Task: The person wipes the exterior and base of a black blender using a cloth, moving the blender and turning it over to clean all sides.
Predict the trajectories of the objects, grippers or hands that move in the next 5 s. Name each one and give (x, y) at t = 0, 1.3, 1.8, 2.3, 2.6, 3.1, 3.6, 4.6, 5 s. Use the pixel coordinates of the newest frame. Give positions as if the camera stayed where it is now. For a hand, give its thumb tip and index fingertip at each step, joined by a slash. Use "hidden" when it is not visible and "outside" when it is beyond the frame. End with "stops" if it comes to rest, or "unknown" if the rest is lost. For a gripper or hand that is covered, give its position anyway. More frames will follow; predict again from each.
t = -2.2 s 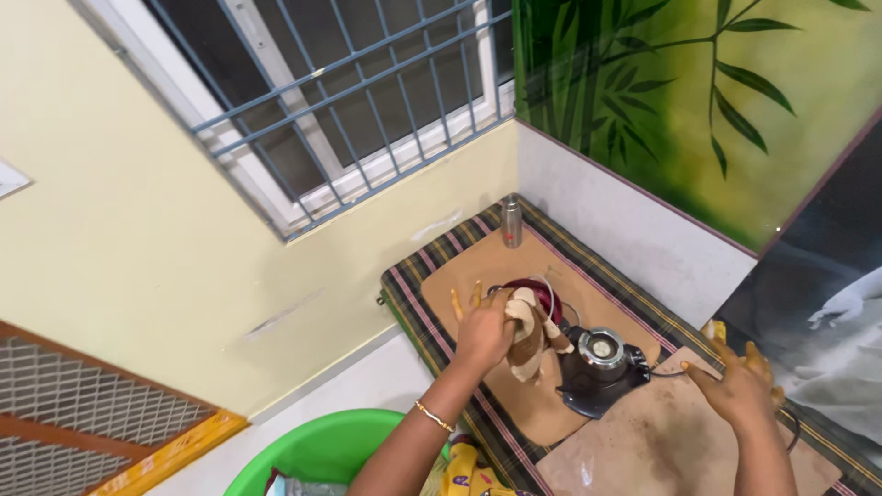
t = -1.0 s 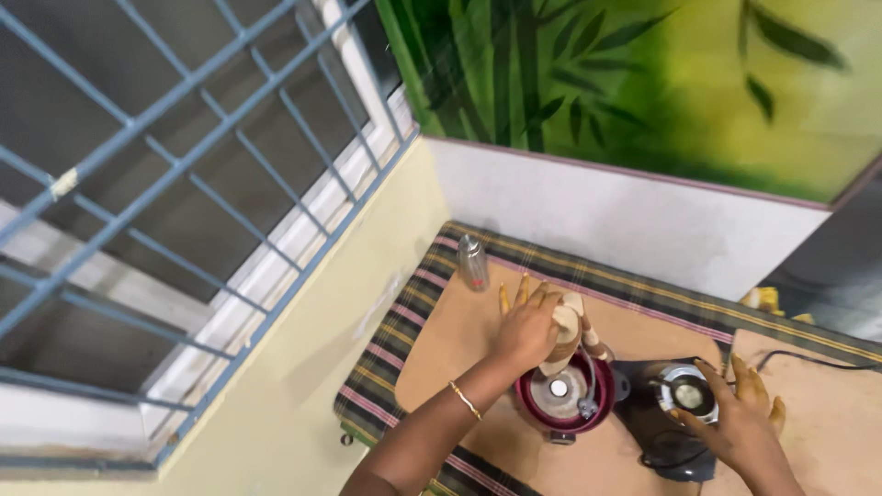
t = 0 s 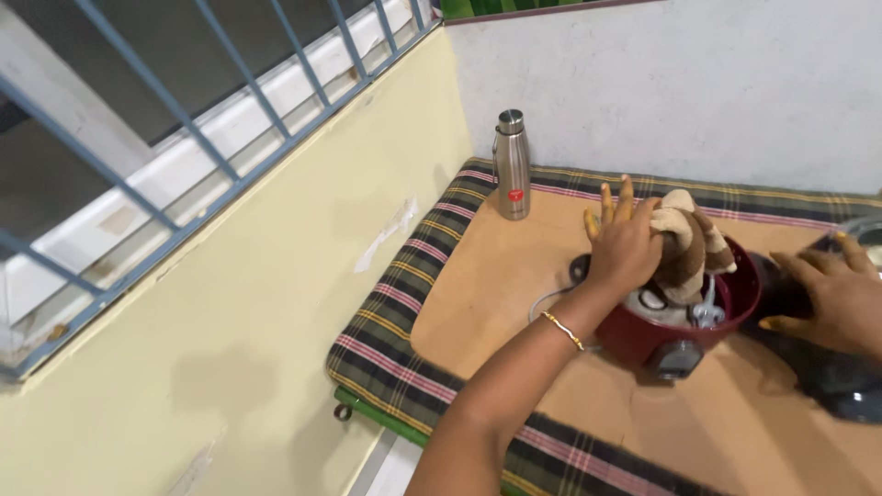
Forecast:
brown and beige checked cloth: (686, 245) (573, 429) (557, 423) stops
maroon rice cooker: (675, 314) (675, 314) (675, 314) (675, 314) (675, 314) (675, 314) (675, 314) (646, 323) (645, 319)
steel water bottle: (511, 165) (511, 165) (511, 165) (511, 165) (511, 165) (511, 165) (511, 165) (539, 250) (543, 255)
cot with plaid mattress: (675, 372) (675, 372) (814, 444) (811, 438) (818, 441) (791, 429) (761, 431) (747, 417) (747, 417)
left hand: (655, 236)/(655, 200) outside (518, 470)/(448, 476) (479, 451)/(472, 452) (485, 455)/(483, 470) (481, 447)/(474, 440) (485, 439)/(466, 437) (575, 289)/(572, 265) (557, 272)/(550, 256)
right hand: (762, 320)/(775, 247) outside outside outside outside outside outside (726, 344)/(710, 322) (715, 349)/(701, 323)

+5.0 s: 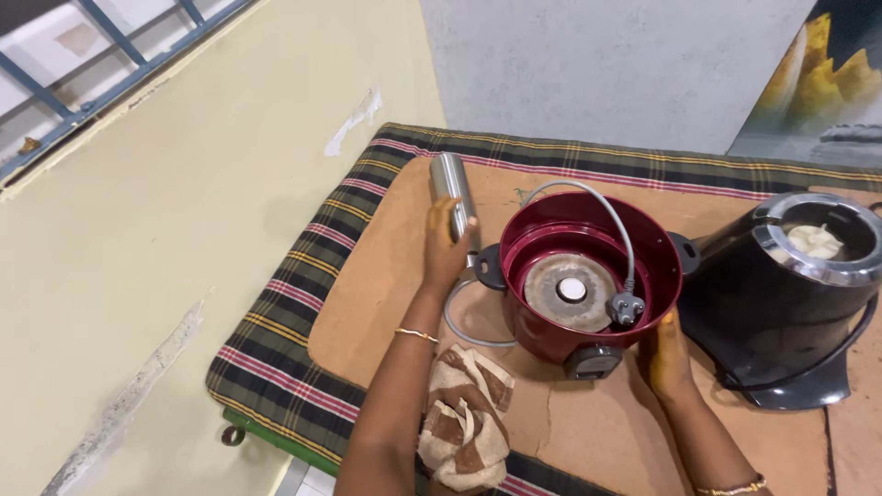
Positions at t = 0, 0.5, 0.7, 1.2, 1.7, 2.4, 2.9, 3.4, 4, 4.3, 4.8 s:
brown and beige checked cloth: (464, 417) (464, 417) (464, 417) (464, 417) (464, 417) (464, 417) (464, 417) (491, 438) (506, 396) (581, 353) (729, 280)
maroon rice cooker: (586, 278) (595, 279) (601, 283) (594, 275) (585, 280) (597, 299) (594, 295) (620, 318) (605, 297) stops
steel water bottle: (453, 201) (474, 202) (474, 202) (474, 202) (482, 194) (349, 230) (343, 235) stops
cot with plaid mattress: (689, 379) (689, 379) (675, 367) (698, 380) (720, 398) stops
left hand: (471, 223)/(461, 202) (384, 223)/(349, 206) (372, 219)/(336, 201) (365, 225)/(335, 215) (510, 229)/(466, 193) (358, 279)/(338, 234) (500, 294)/(492, 273) (521, 471)/(507, 385) (521, 398)/(532, 353) (574, 358)/(578, 308) (703, 304)/(715, 231)
right hand: (673, 312)/(651, 277) (675, 317)/(654, 290) (675, 324)/(662, 302) (671, 335)/(651, 301) (662, 331)/(650, 286) (677, 341)/(663, 290) (684, 346)/(675, 300) (657, 356)/(697, 306) (770, 343)/(769, 321) (750, 324)/(754, 293) (706, 316)/(706, 269)

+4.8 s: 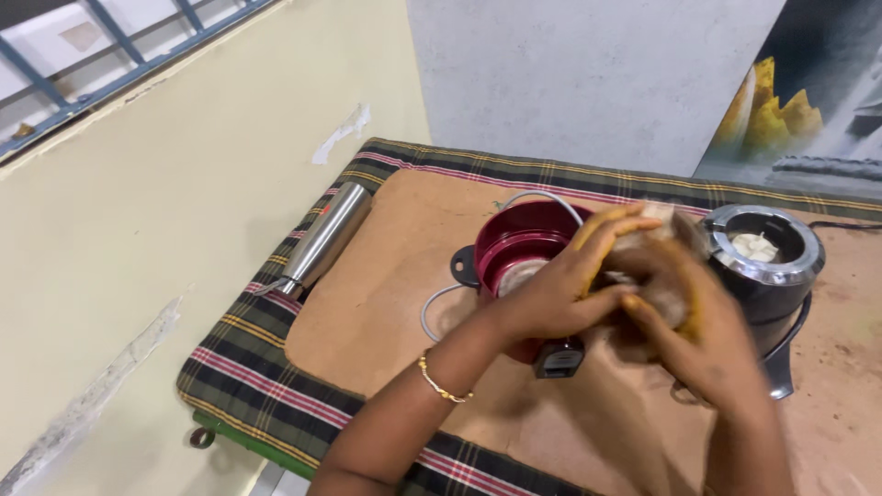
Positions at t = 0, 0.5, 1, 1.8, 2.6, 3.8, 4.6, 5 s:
brown and beige checked cloth: (653, 269) (766, 284) (746, 319) (657, 318) (657, 318) (649, 333) (726, 350) (881, 383)
black blender base with cord: (758, 282) (758, 282) (758, 282) (715, 266) (725, 265) (810, 340) (820, 335) (775, 312)
maroon rice cooker: (531, 265) (522, 272) (494, 282) (504, 280) stops
left hand: (624, 286)/(630, 219) (455, 244)/(472, 215) (427, 259)/(443, 220) (607, 369)/(632, 343) (577, 329)/(595, 292) (597, 334)/(603, 314) (723, 410)/(704, 335) (698, 380)/(688, 328)
right hand: (634, 301)/(635, 259) (827, 273)/(825, 255) (810, 302)/(788, 288) (689, 266)/(733, 228) (737, 278)/(770, 270) (658, 381)/(652, 347) (721, 373)/(720, 333) (847, 380)/(866, 374)

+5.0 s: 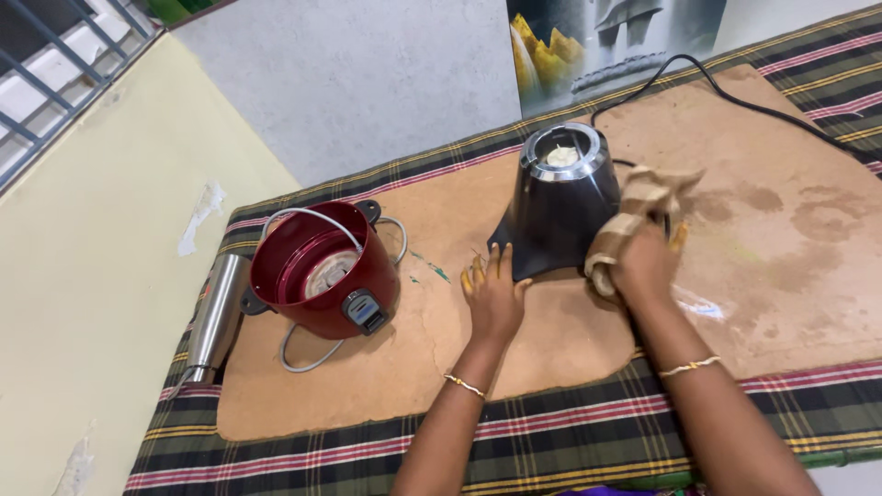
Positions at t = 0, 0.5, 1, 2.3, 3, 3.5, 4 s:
brown and beige checked cloth: (633, 220) (566, 289) (627, 178) (537, 281) (518, 280) (524, 248) (521, 254)
black blender base with cord: (562, 204) (551, 198) (540, 203) (490, 227) (492, 219) (456, 253) (455, 251)
left hand: (529, 280)/(505, 244) (533, 287)/(525, 254) (513, 287)/(484, 256) (463, 281)/(439, 254) (462, 310)/(467, 298) (412, 323)/(415, 307) (441, 322)/(411, 299)
right hand: (612, 229)/(625, 219) (567, 321)/(565, 288) (636, 203)/(646, 185) (534, 289)/(539, 267) (484, 319)/(471, 294) (539, 233)/(534, 209) (521, 286)/(523, 254)

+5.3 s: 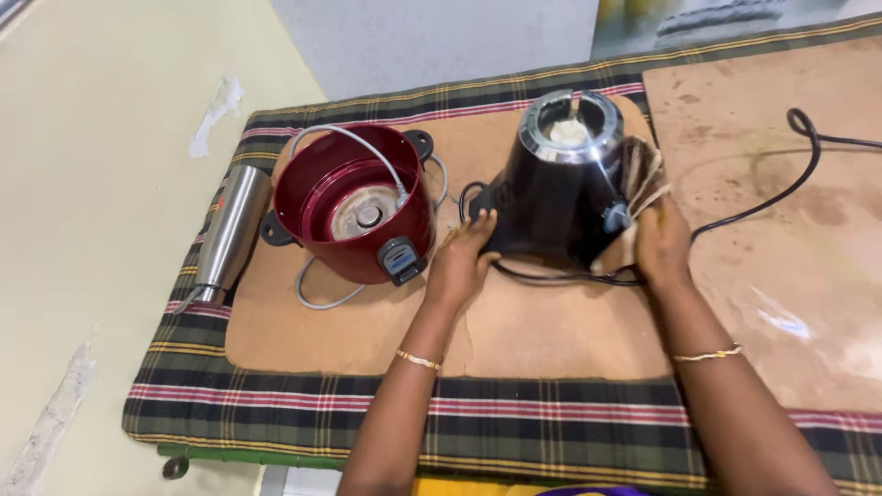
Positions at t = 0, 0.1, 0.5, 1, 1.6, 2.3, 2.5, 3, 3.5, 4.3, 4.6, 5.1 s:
brown and beige checked cloth: (637, 200) (636, 200) (613, 233) (576, 252) (500, 153) (524, 141) (556, 136) (614, 254) (608, 138) (622, 239) (606, 164) (633, 193)
black blender base with cord: (558, 186) (558, 181) (564, 169) (558, 177) (576, 175) (590, 192) (584, 201) (554, 177) (557, 183) (542, 217) stops
left hand: (500, 260)/(492, 212) (497, 252)/(493, 208) (500, 255)/(491, 215) (485, 265)/(456, 218) (465, 264)/(447, 225) (466, 268)/(444, 225) (470, 271)/(455, 229) (482, 278)/(478, 241) (495, 273)/(484, 236) (484, 267)/(463, 217) (488, 268)/(463, 217) (480, 267)/(466, 221)
right hand: (648, 207)/(649, 178) (639, 221)/(646, 192) (582, 282)/(598, 270) (565, 274)/(564, 245) (483, 207)/(493, 165) (510, 217)/(511, 164) (529, 224)/(546, 166) (630, 274)/(632, 276) (639, 135)/(617, 117) (619, 234)/(609, 219) (606, 144)/(590, 142) (612, 219)/(606, 205)

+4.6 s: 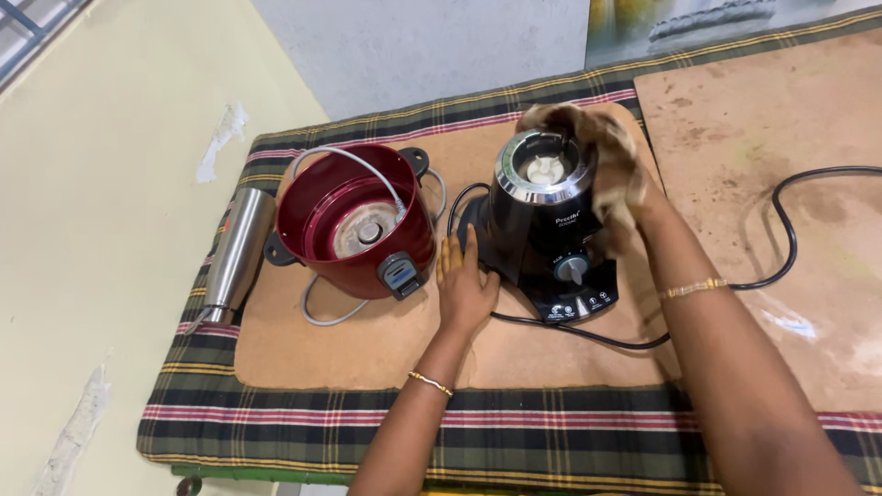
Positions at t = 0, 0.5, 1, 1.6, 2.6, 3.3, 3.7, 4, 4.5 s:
brown and beige checked cloth: (606, 165) (636, 193) (576, 321) (505, 320) (592, 285) (576, 301) (601, 305) (620, 271) (629, 265)
left hand: (493, 273)/(467, 224) (486, 272)/(469, 227) (468, 269)/(459, 239) (481, 273)/(482, 253) (478, 283)/(464, 286) (552, 321)/(527, 284) (571, 349)/(566, 291) (459, 266)/(462, 251) (407, 235)/(400, 216)
right hand: (605, 145)/(590, 144) (616, 219)/(609, 206) (561, 316)/(576, 319) (517, 331)/(525, 307) (615, 304)/(619, 290) (596, 318)/(594, 300) (600, 321)/(608, 287) (637, 293)/(645, 265) (634, 288)/(642, 260)

